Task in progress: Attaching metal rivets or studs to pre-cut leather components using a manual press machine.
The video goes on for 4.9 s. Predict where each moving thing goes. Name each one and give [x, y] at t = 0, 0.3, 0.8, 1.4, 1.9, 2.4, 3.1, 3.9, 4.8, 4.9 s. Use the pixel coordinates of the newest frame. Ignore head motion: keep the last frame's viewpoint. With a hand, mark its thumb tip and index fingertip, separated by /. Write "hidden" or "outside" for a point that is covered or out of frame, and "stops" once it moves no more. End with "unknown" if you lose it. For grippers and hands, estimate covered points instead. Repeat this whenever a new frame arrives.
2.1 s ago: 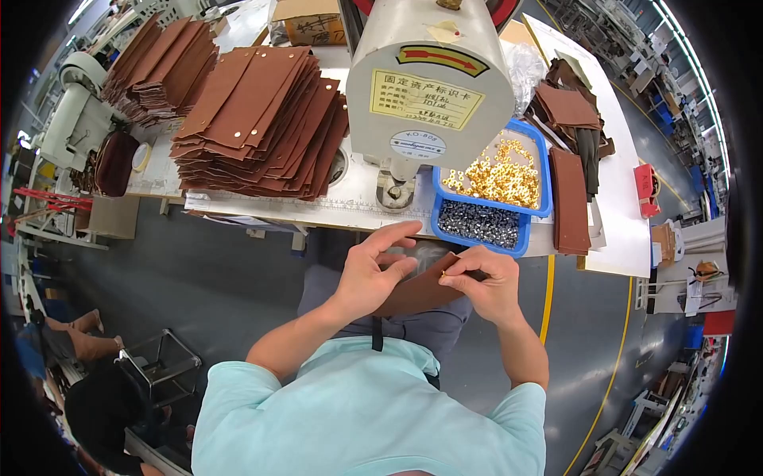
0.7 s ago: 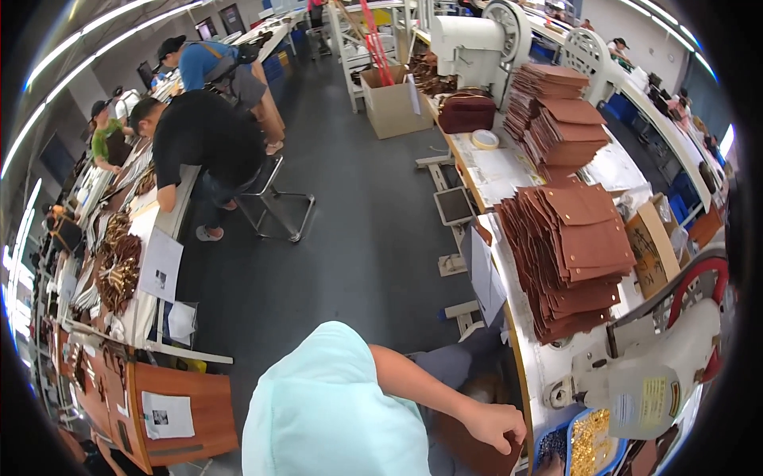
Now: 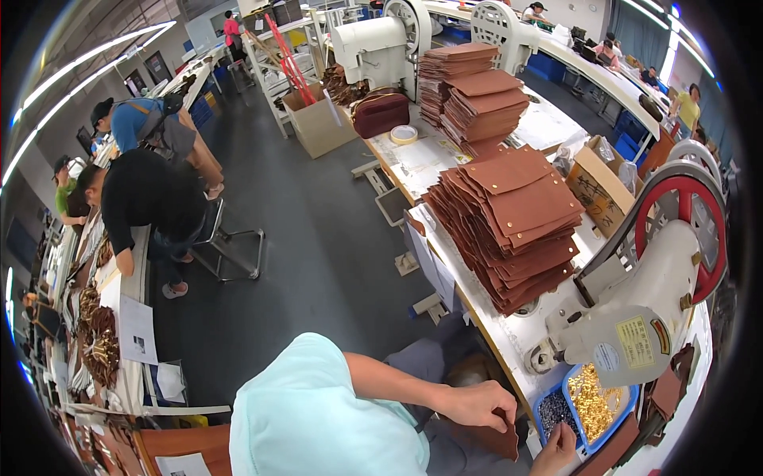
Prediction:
brown leather panel: [491, 436] [500, 444] [486, 421] [488, 426] [492, 406] [487, 430] [496, 426] [481, 411] [511, 413] [509, 415]
left hand: [502, 429]/[507, 425] [504, 437]/[510, 435] [485, 429]/[494, 431] [484, 432]/[490, 429] [484, 424]/[491, 423] [482, 429]/[494, 428] [490, 423]/[512, 414] [483, 405]/[494, 401] [520, 398]/[527, 396] [518, 402]/[526, 400]
right hand: [558, 428]/[563, 422] [526, 442]/[532, 436] [494, 439]/[496, 436] [487, 441]/[490, 434] [491, 434]/[492, 426] [476, 437]/[493, 429] [483, 429]/[501, 419] [588, 383]/[591, 385] [530, 417]/[538, 413] [525, 417]/[532, 414]

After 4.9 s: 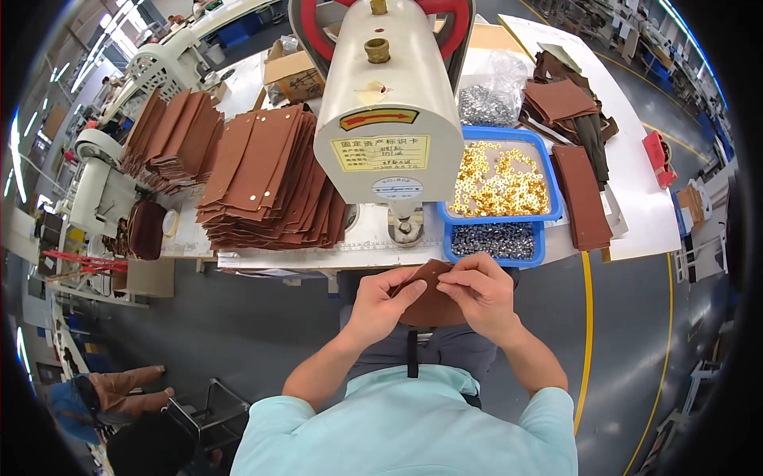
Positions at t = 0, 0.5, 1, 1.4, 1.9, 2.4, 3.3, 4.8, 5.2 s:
brown leather panel: [429, 300] [427, 306] [439, 312] [433, 307] [430, 330] [446, 298] [431, 308] [424, 327] [429, 315]
left hand: [420, 285]/[428, 272] [427, 308]/[432, 289] [440, 307]/[444, 291] [439, 309]/[440, 297] [437, 316]/[433, 308] [427, 314]/[435, 309] [428, 319]/[430, 319] [418, 324]/[418, 312] [414, 305]/[415, 304]
right hand: [444, 284]/[444, 277] [432, 301]/[439, 290] [463, 291]/[460, 286] [509, 242]/[509, 236] [509, 241]/[510, 238] [474, 278]/[472, 269] [442, 321]/[440, 314] [436, 295]/[437, 296] [461, 179]/[457, 172]

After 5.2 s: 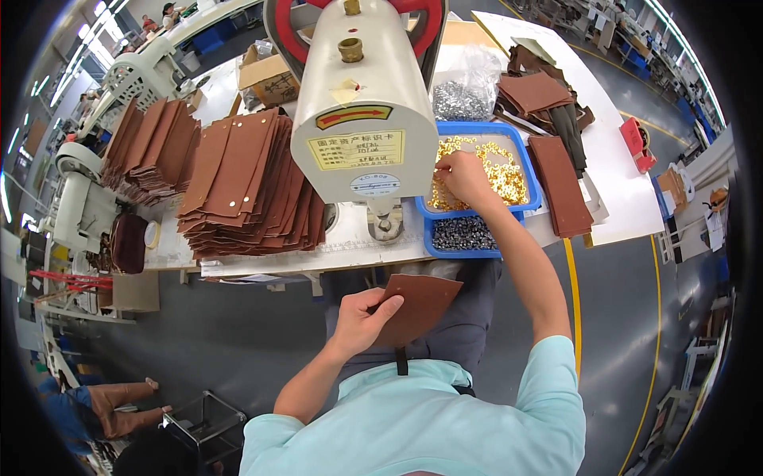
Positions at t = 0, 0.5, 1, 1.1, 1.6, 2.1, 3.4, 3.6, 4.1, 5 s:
left hand: [399, 300]/[401, 299] [392, 273]/[399, 263] [411, 282]/[415, 264] [413, 285]/[415, 266] [405, 290]/[404, 276] [411, 294]/[409, 283] [407, 317]/[410, 314] [410, 318]/[410, 312] [403, 323]/[405, 315] [405, 314]/[405, 288]
right hand: [438, 173]/[435, 167] [446, 203]/[446, 200] [423, 278]/[425, 272] [421, 280]/[425, 273] [458, 241]/[461, 238] [461, 236]/[462, 234] [423, 310]/[415, 303] [428, 311]/[418, 304] [417, 324]/[412, 308] [439, 302]/[434, 279]

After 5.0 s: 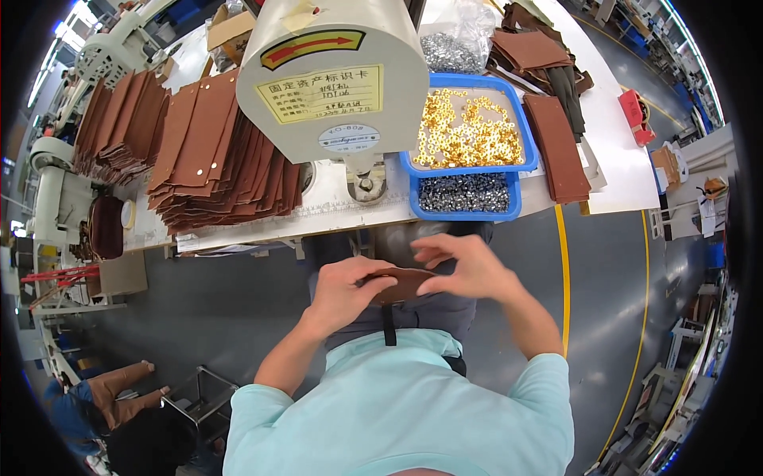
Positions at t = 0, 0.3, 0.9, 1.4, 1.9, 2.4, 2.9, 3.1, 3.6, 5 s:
brown leather panel: [403, 284] [390, 266] [382, 264] [389, 269] [403, 260] [406, 273] [407, 291] [407, 288] [405, 292] [390, 262]
left hand: [390, 283]/[390, 255] [374, 268]/[380, 252] [371, 257]/[374, 228] [391, 271]/[393, 254] [384, 275]/[385, 273] [385, 290]/[386, 293] [394, 292]/[395, 292] [395, 291]/[395, 291] [395, 291]/[397, 289] [380, 283]/[365, 240]
right hand: [427, 271]/[422, 245] [445, 164]/[445, 155] [415, 212]/[413, 205] [399, 261]/[402, 254] [436, 200]/[434, 193] [439, 217]/[437, 211] [413, 278]/[407, 275] [415, 279]/[406, 278] [418, 284]/[405, 280] [414, 264]/[422, 255]

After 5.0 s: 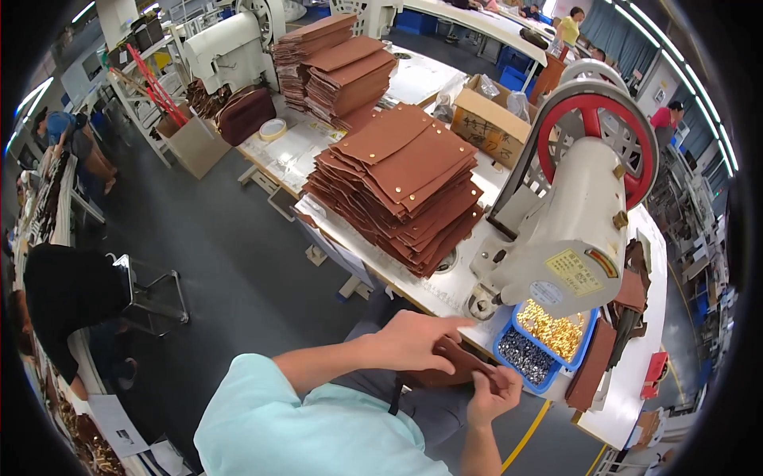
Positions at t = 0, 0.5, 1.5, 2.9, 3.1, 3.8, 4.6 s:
brown leather panel: [453, 363] [392, 167] [427, 158] stops
brown leather panel: [591, 364] [591, 364] [592, 359] [451, 368] [452, 372] [459, 390] [474, 391]
left hand: [449, 372]/[463, 339] [394, 144]/[389, 124] [396, 374]/[398, 367] [456, 359]/[457, 347] [460, 348]/[463, 341] [476, 362]/[484, 352] [480, 374]/[490, 365]
right hand: [471, 376]/[484, 374] [441, 377]/[444, 368] [573, 367]/[602, 364] [541, 307]/[540, 303] [543, 307]/[542, 306] [492, 368]/[500, 365] [494, 379]/[507, 373]

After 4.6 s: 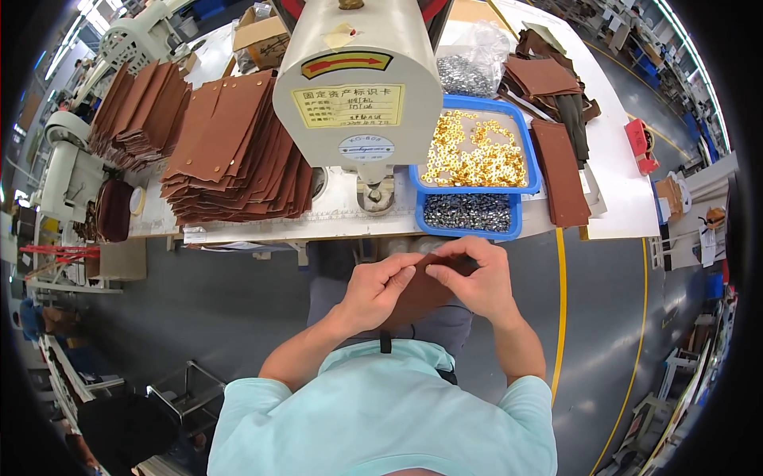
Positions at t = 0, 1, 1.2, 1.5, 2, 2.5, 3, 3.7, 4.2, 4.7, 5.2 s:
brown leather panel: [415, 294] [421, 294] [428, 297] [427, 300] [425, 301] [427, 291] [410, 288] [406, 285] [390, 283] [392, 269] [405, 282]
left hand: [413, 271]/[421, 253] [412, 304]/[409, 299] [416, 302]/[415, 295] [413, 299]/[416, 293] [413, 300]/[416, 294] [413, 294]/[413, 286] [407, 281]/[410, 263] [414, 290]/[414, 257] [380, 278]/[391, 260] [380, 256]/[383, 233] [394, 270]/[400, 253]
right hand: [432, 265]/[442, 251] [459, 212]/[458, 206] [449, 245]/[447, 236] [433, 291]/[425, 284] [431, 292]/[422, 281] [424, 304]/[424, 277] [418, 283]/[419, 265] [411, 277]/[418, 265] [450, 152]/[451, 148] [457, 156]/[457, 154] [408, 260]/[411, 253]

